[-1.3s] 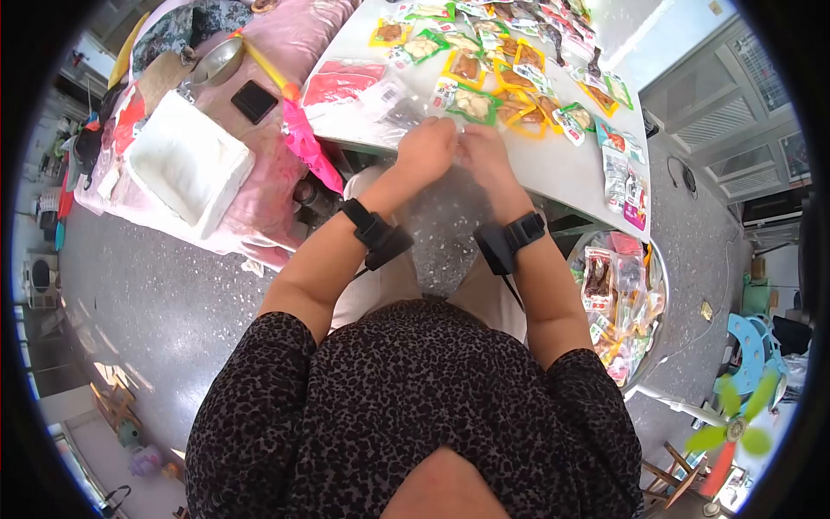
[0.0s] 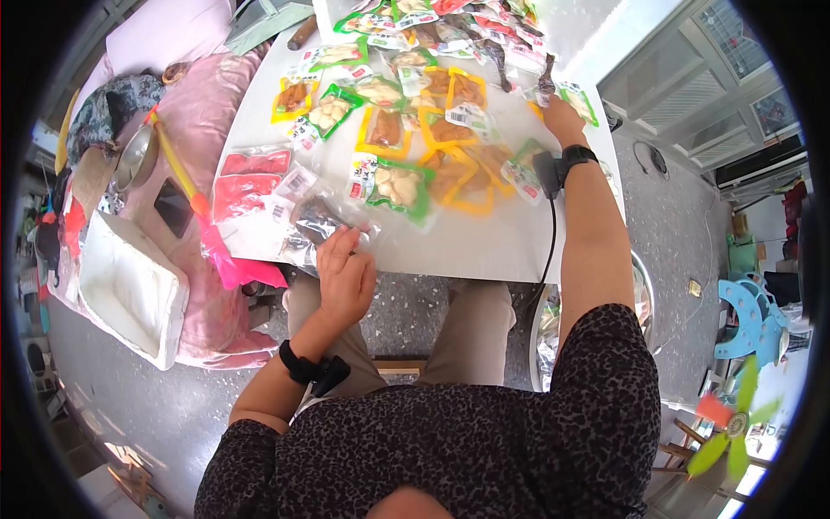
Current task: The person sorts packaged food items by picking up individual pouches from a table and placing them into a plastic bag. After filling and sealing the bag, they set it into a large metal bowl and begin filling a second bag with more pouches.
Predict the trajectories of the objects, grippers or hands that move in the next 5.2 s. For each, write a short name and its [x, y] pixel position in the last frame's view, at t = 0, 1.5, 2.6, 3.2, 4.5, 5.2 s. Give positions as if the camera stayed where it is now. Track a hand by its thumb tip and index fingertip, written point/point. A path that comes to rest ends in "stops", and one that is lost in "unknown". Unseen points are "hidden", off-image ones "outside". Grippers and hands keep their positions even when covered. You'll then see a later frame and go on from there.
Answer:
clear zip bag of dark pouches: [318, 223] [303, 276] [308, 270] [303, 265] [304, 287] [303, 276]
clear pouch of dark meat: [546, 80] [407, 378] [409, 369] [404, 384] [323, 334] [293, 323]
left hand: [368, 263]/[367, 260] [399, 322]/[397, 293] [349, 283]/[351, 262] [350, 277]/[346, 269] [350, 301]/[347, 296] [347, 308]/[343, 296]
right hand: [547, 108]/[552, 103] [486, 317]/[475, 300] [454, 318]/[454, 304] [446, 324]/[444, 313] [365, 283]/[364, 267] [358, 258]/[358, 245]

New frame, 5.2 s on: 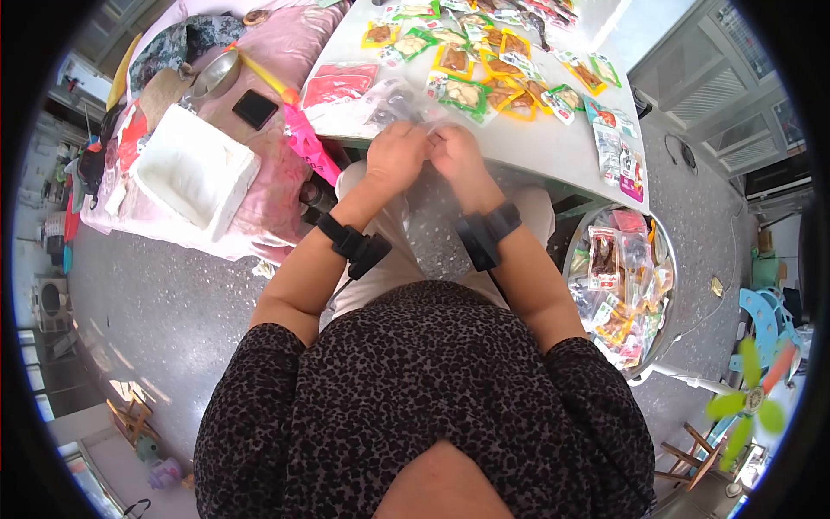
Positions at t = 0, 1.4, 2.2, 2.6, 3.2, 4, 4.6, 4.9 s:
clear zip bag of dark pouches: [399, 109] [447, 163] [457, 197] [472, 198] [501, 226] [626, 293] [593, 277] [601, 269]
left hand: [425, 147]/[423, 137] [420, 120]/[429, 115] [439, 166]/[444, 158] [437, 170]/[444, 157] [474, 201]/[474, 195] [389, 173]/[387, 167] [381, 180]/[382, 173] [379, 180]/[379, 173]
right hand: [433, 126]/[434, 117] [486, 156]/[486, 114] [496, 156]/[495, 161] [502, 161]/[500, 164] [499, 225]/[505, 214] [649, 294]/[645, 293] [574, 309]/[576, 305] [595, 290]/[603, 284]

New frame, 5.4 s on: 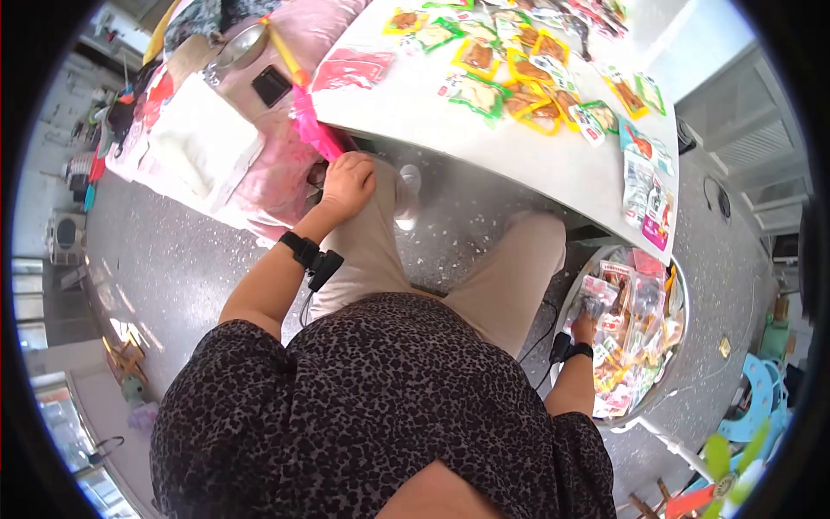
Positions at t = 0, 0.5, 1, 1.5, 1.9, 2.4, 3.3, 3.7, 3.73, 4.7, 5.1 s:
clear zip bag: hidden hidden hidden hidden [195, 147] [319, 163] [360, 182] stops
left hand: [370, 176]/[370, 170] [270, 143]/[262, 129] [221, 148]/[208, 141] [221, 152]/[220, 154] [213, 146]/[213, 147] [349, 181]/[343, 184] [403, 214]/[400, 210] [399, 213]/[394, 211] [399, 213]/[394, 211] [388, 206]/[384, 195] [354, 179]/[356, 176]
right hand: [577, 324]/[586, 311] [608, 275]/[614, 269] [538, 230]/[550, 217] [535, 227]/[541, 217] [532, 227]/[536, 217] [421, 206]/[425, 196] [405, 200]/[401, 201] [404, 200]/[398, 200] [403, 200]/[399, 200] [398, 197]/[394, 201] [393, 182]/[390, 189]

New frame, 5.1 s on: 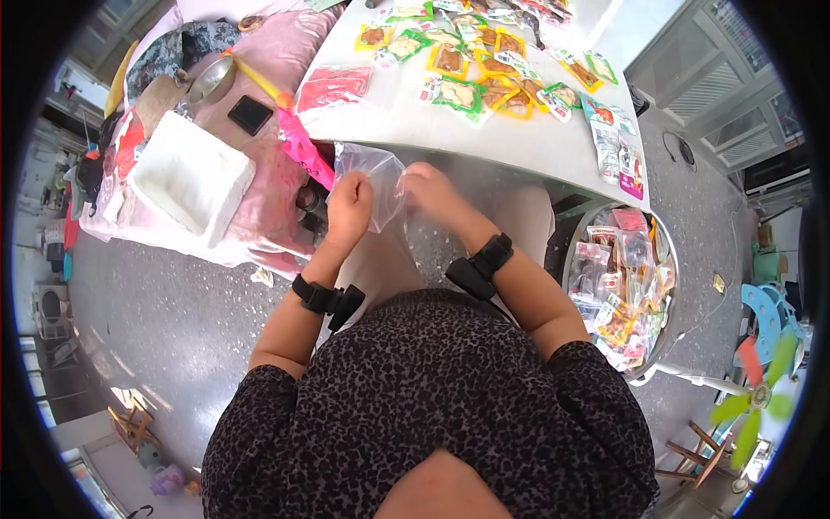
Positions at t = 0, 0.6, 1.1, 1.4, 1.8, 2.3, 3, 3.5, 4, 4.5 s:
clear zip bag: [371, 182] [387, 96] [385, 96] [384, 95] [401, 101] [405, 103] [408, 103] [417, 97] [423, 93] [420, 100]
green-edged pouch of pale food: [454, 93] [445, 90] [450, 93] [462, 87] [478, 115] [457, 117] [424, 111] [426, 99] [429, 93] [423, 100]
left hand: [365, 183]/[365, 180] [401, 119]/[398, 119] [405, 119]/[404, 122] [407, 116]/[403, 119] [431, 117]/[426, 118] [439, 122]/[434, 121] [446, 123]/[443, 123] [432, 129]/[429, 127] [447, 128]/[446, 125] [444, 137]/[441, 137]
right hand: [405, 179]/[401, 186] [453, 89]/[449, 81] [445, 91]/[453, 74] [459, 86]/[461, 78] [477, 116]/[486, 109] [467, 127]/[465, 126] [446, 132]/[438, 122] [445, 116]/[442, 112] [450, 108]/[445, 104] [540, 99]/[543, 91]

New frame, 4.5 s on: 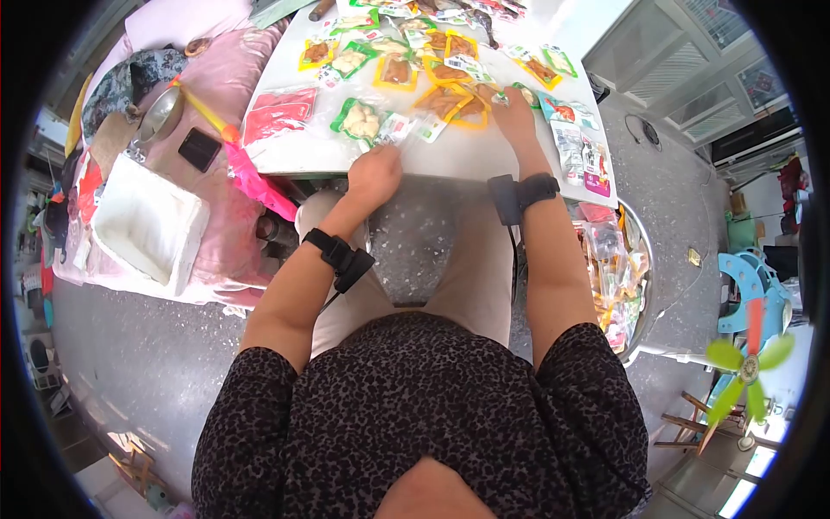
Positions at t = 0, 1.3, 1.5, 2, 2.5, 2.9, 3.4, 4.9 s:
clear zip bag: [366, 123] [370, 128] [370, 128] [371, 126] [373, 127] [371, 126] [367, 134] [378, 140]
green-edged pouch of pale food: [370, 122] [364, 124] [364, 124] [366, 122] [367, 123] [362, 121] [358, 132] [360, 136]
green-edged pouch of pale food: [521, 96] [451, 197] [450, 183] [458, 169] [450, 159] [426, 156] [376, 136] [374, 136]
green-edged pouch of pale food: [345, 64] [345, 64] [345, 64] [345, 64] [345, 64] [345, 64] [345, 64] [339, 41]
left hand: [395, 160]/[392, 160] [419, 176]/[419, 172] [421, 169]/[410, 155] [414, 167]/[398, 140] [399, 159]/[394, 160] [407, 152]/[402, 153] [411, 165]/[409, 161] [325, 48]/[324, 40]
right hand: [496, 106]/[498, 96] [479, 193]/[474, 190] [487, 186]/[476, 175] [483, 174]/[481, 164] [473, 165]/[469, 156] [447, 156]/[440, 146] [400, 139]/[389, 137] [437, 146]/[435, 144]

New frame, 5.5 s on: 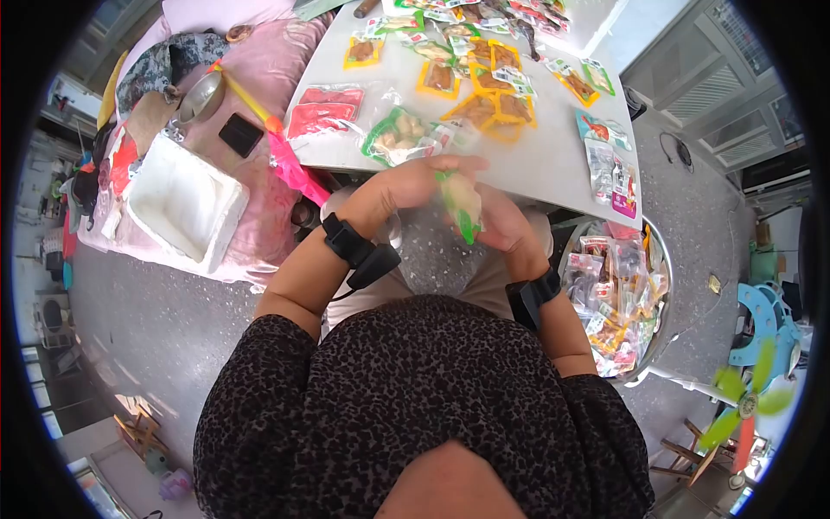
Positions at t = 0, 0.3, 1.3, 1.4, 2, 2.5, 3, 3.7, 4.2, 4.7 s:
clear zip bag: [412, 135] [412, 135] [411, 142] [411, 140] [415, 142] [412, 139] [413, 146] [418, 135] [463, 180] [550, 253]
green-edged pouch of pale food: [459, 201] [460, 229] [487, 169] [486, 165] [463, 146] [432, 135] [418, 137] hidden hidden hidden
left hand: [465, 186]/[476, 186] [469, 197]/[478, 192] [444, 168]/[440, 166] [442, 168]/[439, 165] [450, 168]/[447, 166] [446, 174]/[447, 168] [442, 209]/[447, 184] [379, 123]/[380, 116] [417, 144]/[427, 144] [489, 197]/[499, 198]
right hand: [474, 187]/[453, 185] [489, 206]/[467, 199] [510, 171]/[504, 160] [508, 167]/[502, 156] [471, 157]/[468, 146] [441, 152]/[435, 149] [462, 167]/[462, 160] [472, 108]/[466, 104] [508, 157]/[508, 138] [552, 245]/[556, 239]

